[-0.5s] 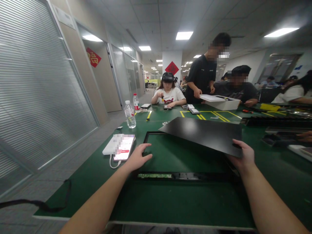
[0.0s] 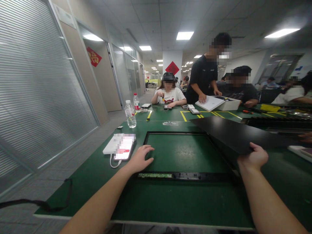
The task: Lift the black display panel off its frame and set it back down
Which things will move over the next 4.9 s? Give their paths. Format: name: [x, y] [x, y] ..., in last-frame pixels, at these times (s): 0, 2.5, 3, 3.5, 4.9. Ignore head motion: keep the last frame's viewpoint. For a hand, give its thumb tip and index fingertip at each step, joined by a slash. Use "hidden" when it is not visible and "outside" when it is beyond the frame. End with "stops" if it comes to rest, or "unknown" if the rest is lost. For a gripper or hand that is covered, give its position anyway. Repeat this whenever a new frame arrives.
black display panel: hidden [237, 139] [236, 139] hidden [195, 136]
left hand: [152, 158]/[154, 151] [153, 160]/[156, 154] [153, 160]/[156, 155] [153, 160]/[156, 155] [139, 139]/[145, 137]

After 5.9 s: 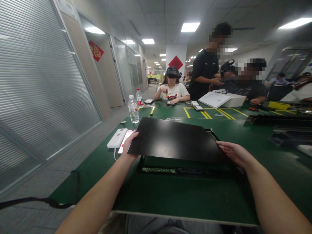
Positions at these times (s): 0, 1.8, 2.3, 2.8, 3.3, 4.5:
black display panel: [175, 138] [180, 141] [181, 143] [182, 143] stops
left hand: [139, 132]/[140, 128] [148, 136]/[145, 131] [150, 138]/[147, 134] [151, 139]/[148, 134] stops
right hand: [220, 146]/[216, 142] [226, 143]/[225, 144] [227, 143]/[227, 144] [228, 144]/[227, 145] [228, 144]/[228, 146] [229, 146]/[227, 147]

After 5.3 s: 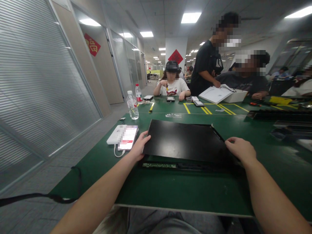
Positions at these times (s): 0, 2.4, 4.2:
left hand: [152, 136]/[150, 131] [152, 136]/[152, 131] [152, 143]/[152, 140]

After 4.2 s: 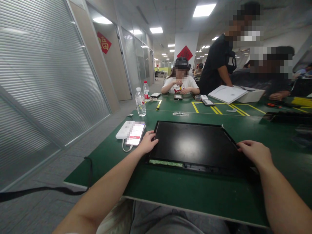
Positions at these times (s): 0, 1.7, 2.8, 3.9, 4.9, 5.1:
left hand: [159, 141]/[158, 137] [158, 160]/[167, 149] [158, 159]/[167, 154] [160, 151]/[160, 139] [158, 160]/[164, 144] [157, 145]/[161, 140]

